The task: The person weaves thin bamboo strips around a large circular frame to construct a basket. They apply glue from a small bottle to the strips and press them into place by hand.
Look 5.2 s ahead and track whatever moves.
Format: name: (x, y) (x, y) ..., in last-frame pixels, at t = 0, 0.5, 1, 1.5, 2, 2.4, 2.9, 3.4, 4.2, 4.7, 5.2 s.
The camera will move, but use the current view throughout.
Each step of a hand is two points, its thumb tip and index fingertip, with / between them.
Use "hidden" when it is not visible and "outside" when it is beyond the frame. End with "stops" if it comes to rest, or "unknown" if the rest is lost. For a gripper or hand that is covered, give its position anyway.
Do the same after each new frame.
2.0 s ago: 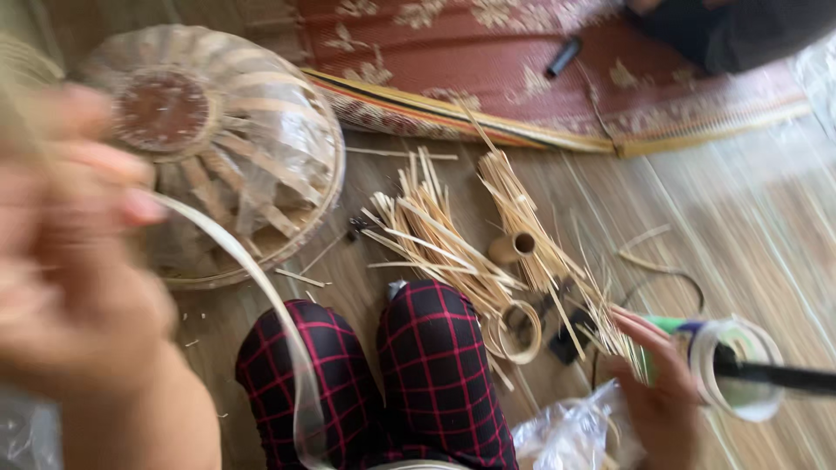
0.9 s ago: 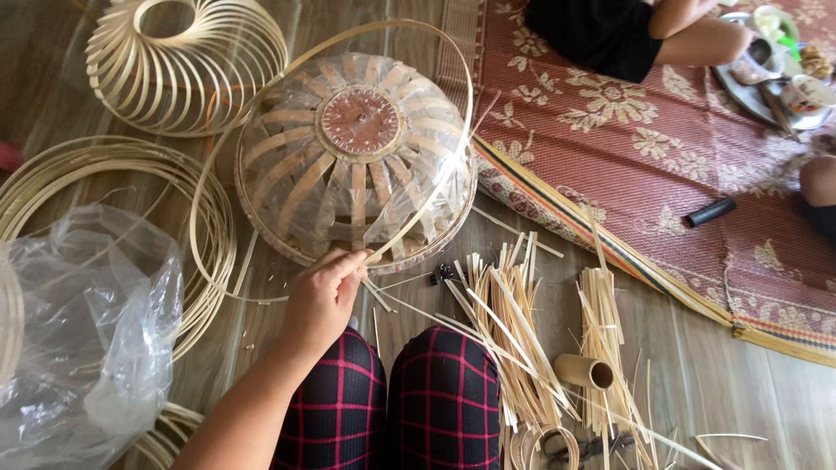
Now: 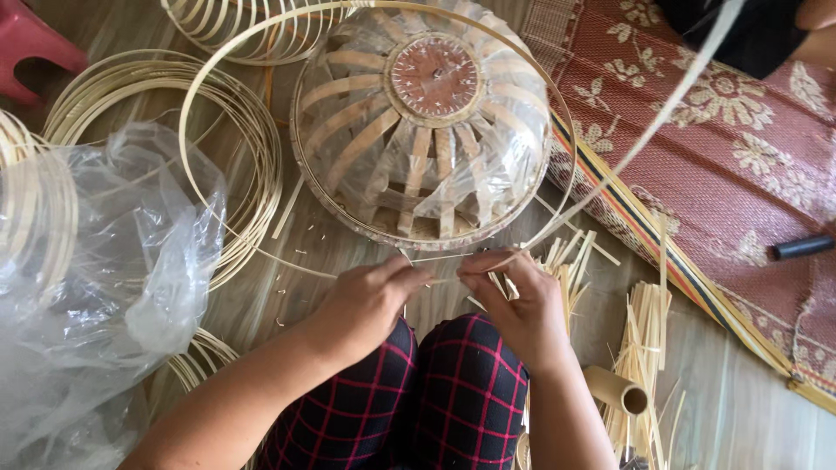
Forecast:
large bamboo hoop: (572, 144) (552, 103) (530, 101) (525, 100) (519, 97) (522, 88) (546, 108) (559, 108) (545, 86) (533, 83) (544, 86)
thin bamboo binding strip: (627, 159) (637, 216) (544, 121) (520, 176) (567, 174) (399, 166) (371, 122) (426, 93) (539, 104) (531, 103) (350, 143)
left hand: (408, 290)/(425, 271) (410, 293)/(425, 271) (409, 293)/(421, 266) (412, 298)/(419, 264) (413, 298)/(421, 264) (413, 286)/(422, 261) (394, 262)/(423, 247) (400, 265)/(423, 251) (409, 260)/(429, 232) (414, 253)/(424, 231) (420, 251)/(424, 248)
right hand: (473, 280)/(472, 269) (461, 273)/(462, 262) (461, 266)/(458, 255) (455, 270)/(455, 261) (444, 270)/(445, 260) (439, 263)/(441, 250) (419, 239)/(421, 240) (441, 242)/(446, 233) (446, 242)/(444, 233) (439, 240)/(437, 233) (443, 243)/(444, 234)

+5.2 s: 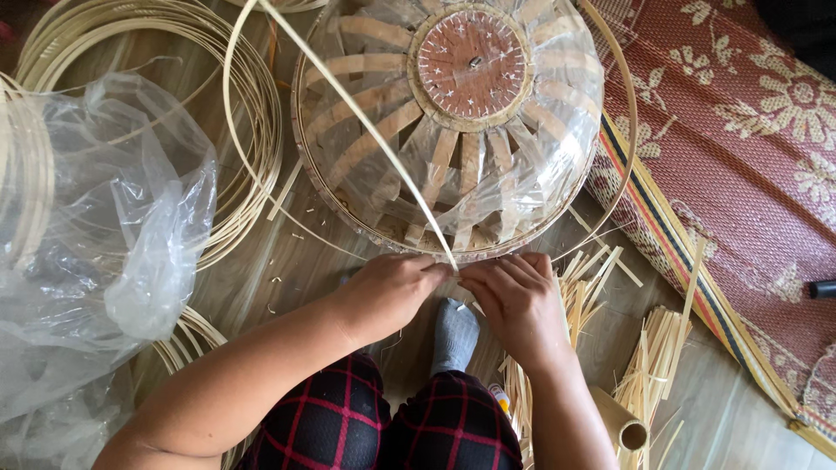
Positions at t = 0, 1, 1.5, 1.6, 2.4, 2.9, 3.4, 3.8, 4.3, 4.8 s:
large bamboo hoop: (634, 124) (640, 134) (648, 124) (650, 123) (674, 113) (674, 114) (657, 137) (651, 137) (684, 142) (695, 148)
thin bamboo binding strip: (379, 141) (443, 181) (422, 130) (455, 218) (489, 368) (459, 392) (503, 373) (532, 342) (406, 165) (466, 354)
left hand: (435, 280)/(441, 274) (437, 282)/(451, 265) (442, 256)/(462, 245) (451, 252)/(468, 240) (453, 259)/(466, 253) (454, 262)/(468, 257) (442, 263)/(463, 265) (442, 272)/(450, 269) (442, 269)/(464, 261) (457, 266)/(462, 259)
right hand: (465, 284)/(469, 274) (458, 252)/(461, 257) (472, 305)/(474, 289) (462, 312)/(460, 288) (455, 312)/(463, 296) (457, 308)/(459, 300) (474, 287)/(477, 282) (471, 249)/(465, 236) (474, 308)/(457, 286) (481, 255)/(474, 245)

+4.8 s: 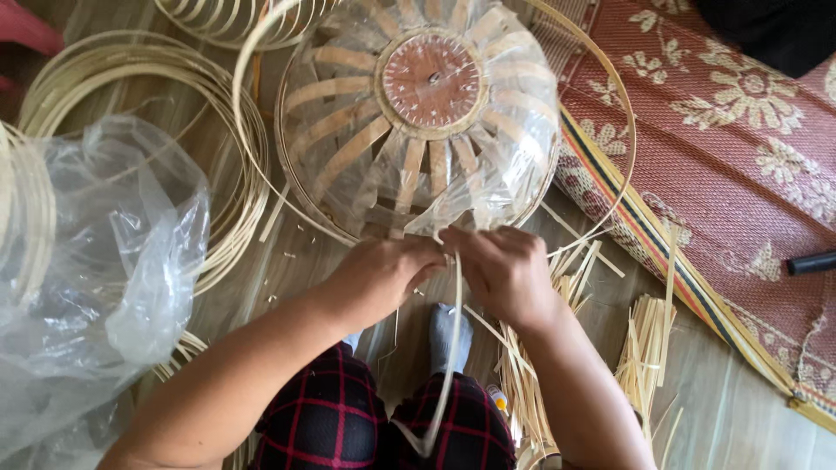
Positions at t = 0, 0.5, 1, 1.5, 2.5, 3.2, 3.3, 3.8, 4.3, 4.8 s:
large bamboo hoop: (632, 131) (619, 162) (625, 161) (625, 161) (629, 163) (629, 179) (642, 178) (638, 185) (650, 181) (662, 168)
thin bamboo binding strip: (453, 346) (380, 143) (425, 403) (452, 360) (411, 391) (377, 236) (358, 207) (405, 382) (334, 287) (442, 292)
left hand: (438, 264)/(442, 257) (420, 278)/(448, 267) (433, 274)/(446, 272) (423, 286)/(428, 277) (431, 286)/(434, 286) (428, 295)/(437, 292) (429, 294)/(434, 296) (430, 294)/(431, 293) (435, 290)/(456, 282) (452, 277)/(459, 268)
right hand: (457, 250)/(449, 242) (453, 239)/(448, 238) (442, 315)/(427, 297) (450, 261)/(441, 252) (444, 312)/(435, 299) (494, 249)/(497, 254) (459, 310)/(447, 305) (440, 287)/(435, 287) (443, 262)/(445, 261) (451, 323)/(440, 307)

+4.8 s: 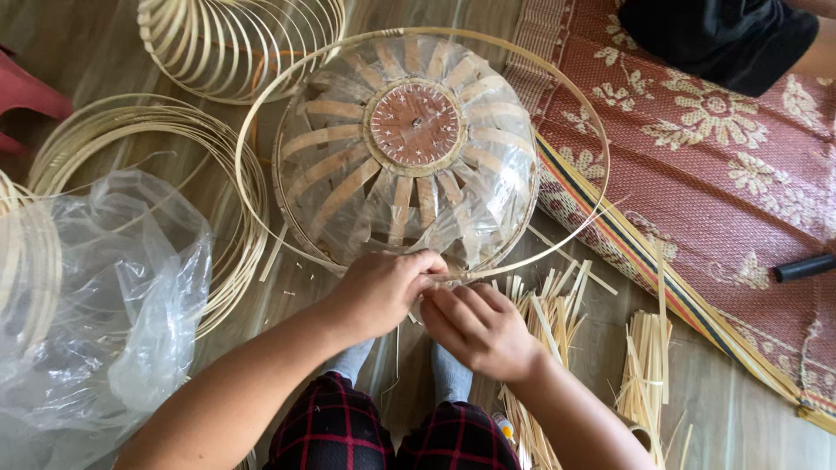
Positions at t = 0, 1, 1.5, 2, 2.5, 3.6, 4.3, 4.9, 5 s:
large bamboo hoop: (606, 150) (618, 149) (608, 176) (618, 152) (593, 169) (353, 94) (473, 107) (503, 122) (509, 123)
thin bamboo binding strip: (425, 290) (396, 195) (385, 300) (429, 282) (469, 319) (424, 320) (385, 296) (404, 299) (405, 302)
left hand: (433, 276)/(439, 267) (430, 274)/(436, 270) (426, 284)/(427, 277) (430, 272)/(435, 268) (431, 273)/(435, 266) (368, 277)/(376, 266) (374, 298)/(374, 279) (389, 300)/(397, 273) (385, 297)/(398, 272)
right hand: (436, 319)/(423, 303) (433, 311)/(423, 299) (443, 251)/(437, 240) (444, 318)/(420, 299) (450, 257)/(444, 240) (431, 285)/(426, 276) (385, 308)/(383, 275) (418, 300)/(416, 294) (420, 303)/(417, 295)

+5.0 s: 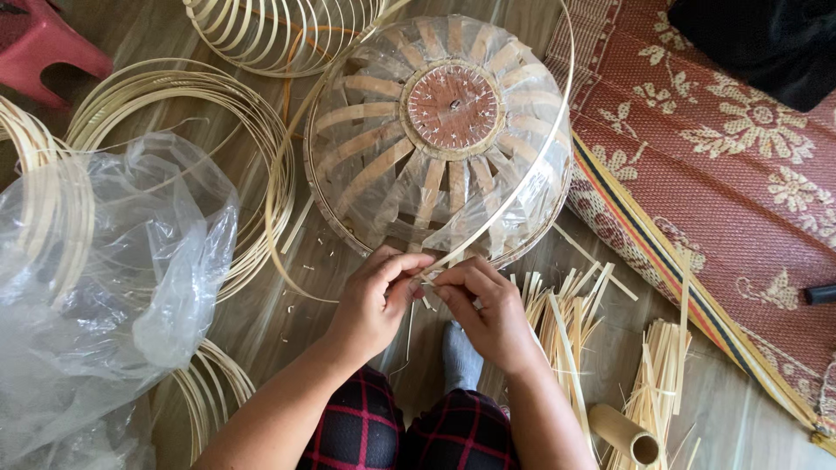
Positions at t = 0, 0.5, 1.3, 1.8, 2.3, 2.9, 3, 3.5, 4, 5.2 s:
large bamboo hoop: (559, 117) (573, 125) (584, 118) (569, 117) (597, 110) (502, 55) (493, 54) (473, 63) (500, 74) (550, 91)
thin bamboo binding strip: (430, 287) (436, 287) (430, 306) (428, 307) (425, 303) (428, 275) (432, 272) (429, 271) (425, 270) (463, 261)
left hand: (410, 280)/(426, 257) (427, 287)/(424, 255) (426, 268)/(423, 250) (414, 262)/(418, 242) (418, 265)/(418, 242) (412, 269)/(414, 249) (418, 267)/(416, 253) (425, 271)/(427, 261) (412, 272)/(407, 260) (424, 277)/(416, 270)
right hand: (445, 291)/(442, 282) (450, 276)/(458, 271) (435, 284)/(445, 285) (431, 285)/(434, 279) (432, 281)/(433, 275) (447, 279)/(438, 263) (449, 280)/(442, 263) (452, 272)/(448, 257) (442, 269)/(437, 265) (444, 272)/(440, 257)

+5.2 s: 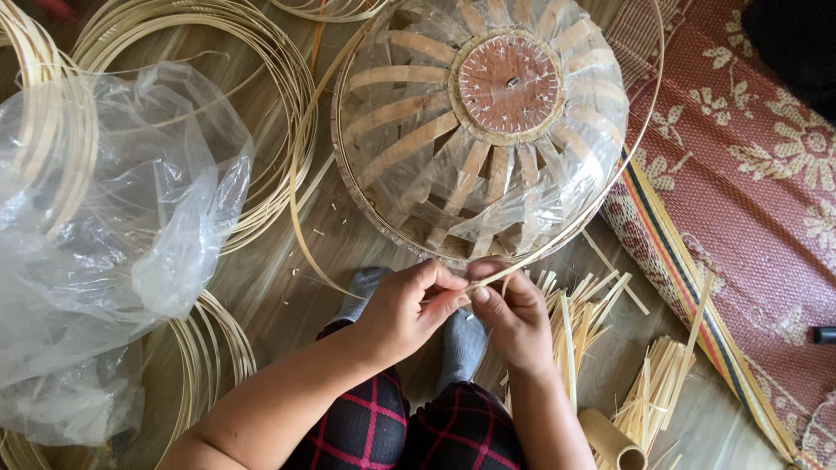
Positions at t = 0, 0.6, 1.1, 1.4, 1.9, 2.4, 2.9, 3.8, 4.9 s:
large bamboo hoop: (645, 128) (634, 124) (630, 133) (631, 135) (636, 128) (618, 127) (619, 131) (613, 135) (643, 158)
thin bamboo binding strip: (504, 285) (525, 311) (513, 308) (499, 299) (451, 325) (457, 344) (475, 286) (455, 319) (466, 307)
left hand: (464, 295)/(456, 285) (458, 291)/(453, 282) (457, 281)/(442, 292) (454, 273)/(445, 289) (451, 266)/(440, 286) (454, 284)/(459, 278) (455, 292)/(461, 279) (456, 280)/(442, 292) (447, 306)/(459, 295)
right hand: (480, 290)/(477, 272) (477, 299)/(485, 291) (479, 277)/(493, 278) (470, 273)/(488, 275) (474, 281)/(482, 279) (468, 287)/(474, 286) (482, 282)/(493, 278) (475, 289)/(481, 285) (476, 328)/(499, 309)

